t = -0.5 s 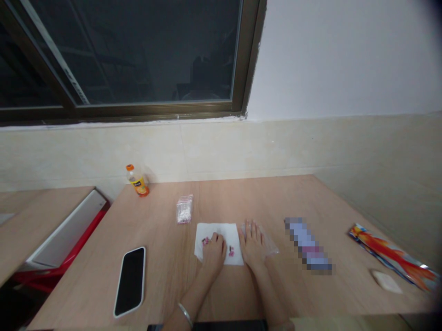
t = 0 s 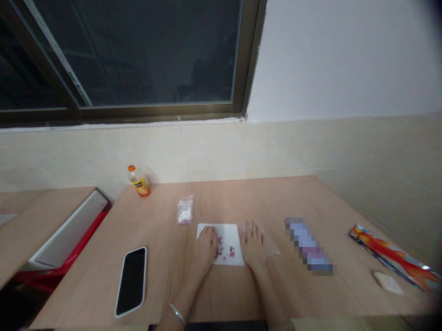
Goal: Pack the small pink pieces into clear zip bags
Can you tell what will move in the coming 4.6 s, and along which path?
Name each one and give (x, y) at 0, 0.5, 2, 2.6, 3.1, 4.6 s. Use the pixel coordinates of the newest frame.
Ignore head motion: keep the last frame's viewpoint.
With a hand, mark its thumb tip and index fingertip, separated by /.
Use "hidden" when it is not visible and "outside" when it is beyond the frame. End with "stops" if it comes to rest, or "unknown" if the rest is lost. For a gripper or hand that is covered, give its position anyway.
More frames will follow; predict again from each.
small clear zip bag: (185, 210) (184, 210) (223, 248) (225, 251) (223, 249) (231, 238)
left hand: (212, 231)/(216, 232) (185, 218)/(180, 216) (219, 240)/(221, 239) (227, 248)/(233, 251) (221, 244)/(226, 249) (221, 249)/(228, 232)
right hand: (242, 233)/(249, 222) (246, 237)/(248, 223) (226, 244)/(226, 250) (229, 245)/(225, 248) (222, 245)/(220, 251) (237, 237)/(233, 232)

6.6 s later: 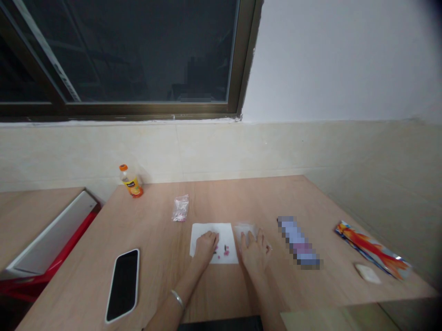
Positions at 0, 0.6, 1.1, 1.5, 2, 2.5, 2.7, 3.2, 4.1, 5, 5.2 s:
small clear zip bag: (180, 209) (180, 209) (180, 209) (180, 209) (181, 207) (179, 210) (198, 223) (208, 247) (214, 249) (228, 243) (226, 236)
left hand: (217, 236)/(217, 244) (215, 236)/(216, 241) (215, 235)/(216, 238) (208, 229)/(213, 234) (180, 215)/(174, 211) (179, 220)/(179, 220) (193, 229)/(193, 229) (204, 248)/(209, 242) (213, 241)/(214, 251) (215, 250)/(223, 240) (216, 252)/(226, 236)
right hand: (243, 235)/(250, 230) (239, 236)/(244, 225) (239, 236)/(245, 224) (241, 236)/(251, 224) (252, 244)/(256, 235) (249, 246)/(248, 242) (230, 238)/(225, 249) (221, 247)/(220, 248) (215, 246)/(213, 253) (222, 250)/(223, 259) (226, 245)/(227, 237)

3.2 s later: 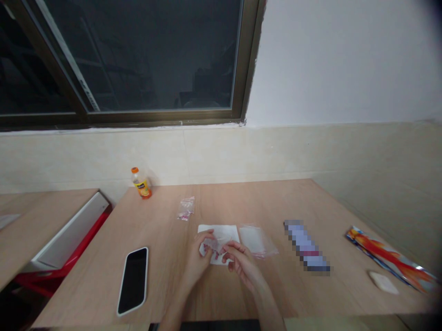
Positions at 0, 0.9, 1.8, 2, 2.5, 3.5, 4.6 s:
small clear zip bag: (213, 246) (219, 247) (232, 242) (231, 235) (246, 236) (261, 234) (253, 235)
left hand: (209, 247)/(214, 242) (218, 241)/(220, 250) (220, 249)/(228, 240) (222, 251)/(231, 236) (222, 246)/(227, 240) (204, 225)/(208, 241) (214, 238)/(215, 243)
right hand: (226, 246)/(225, 248) (220, 244)/(219, 252) (227, 249)/(228, 258) (231, 244)/(232, 237) (241, 231)/(255, 225) (254, 227)/(273, 219) (242, 234)/(249, 223)

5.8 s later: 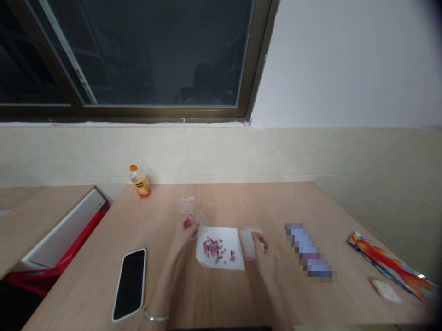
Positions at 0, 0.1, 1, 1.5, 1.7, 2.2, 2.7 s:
small clear zip bag: (199, 222) (214, 239) (227, 257) (226, 257) (225, 256) (224, 256) (234, 246)
left hand: (204, 225)/(200, 227) (210, 235)/(206, 235) (230, 262)/(226, 249) (227, 252)/(223, 246) (226, 248)/(221, 245) (223, 246)/(217, 258) (225, 255)/(233, 261)
right hand: (253, 234)/(252, 232) (240, 238)/(235, 237) (227, 252)/(224, 260) (227, 254)/(225, 260) (225, 252)/(224, 258) (222, 251)/(224, 258) (230, 248)/(233, 259)

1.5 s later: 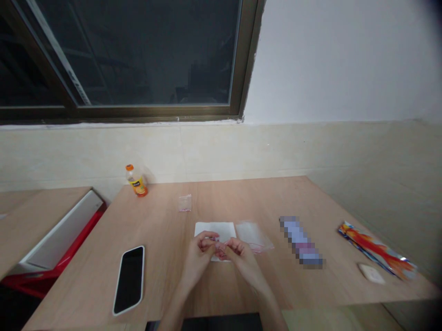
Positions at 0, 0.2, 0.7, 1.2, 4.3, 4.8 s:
small clear zip bag: (219, 246) (219, 245) (217, 245) (226, 236) (224, 236) (247, 229)
left hand: (221, 243)/(218, 238) (220, 240)/(216, 238) (217, 238)/(212, 249) (220, 246)/(227, 251) unknown
right hand: (221, 245)/(220, 251) (219, 243)/(219, 249) (216, 242)/(219, 249) (224, 239)/(227, 249) (218, 246)/(228, 218) (241, 235)/(249, 225)

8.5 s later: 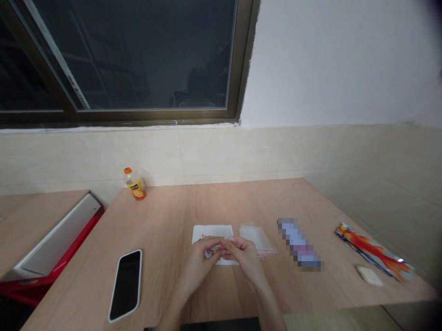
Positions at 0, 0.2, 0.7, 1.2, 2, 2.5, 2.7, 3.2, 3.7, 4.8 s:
small clear zip bag: (218, 248) (223, 248) (219, 250) (219, 248) (226, 239) (229, 235) (238, 234) (227, 238) (250, 227) (252, 237)
left hand: (223, 250)/(229, 243) (225, 246)/(231, 249) (220, 240)/(222, 244) (218, 239)/(222, 243) (216, 244)/(223, 237) (219, 252)/(235, 244) (220, 247)/(227, 242) (218, 238)/(224, 237) (205, 234)/(204, 250) (218, 239)/(219, 246)
right hand: (223, 240)/(221, 246) (223, 239)/(223, 248) (221, 240)/(217, 244) (219, 238)/(218, 250) (220, 241)/(221, 253) (230, 226)/(227, 227) (237, 227)/(244, 220) (216, 239)/(242, 223) (240, 227)/(264, 218) (239, 235)/(245, 225)

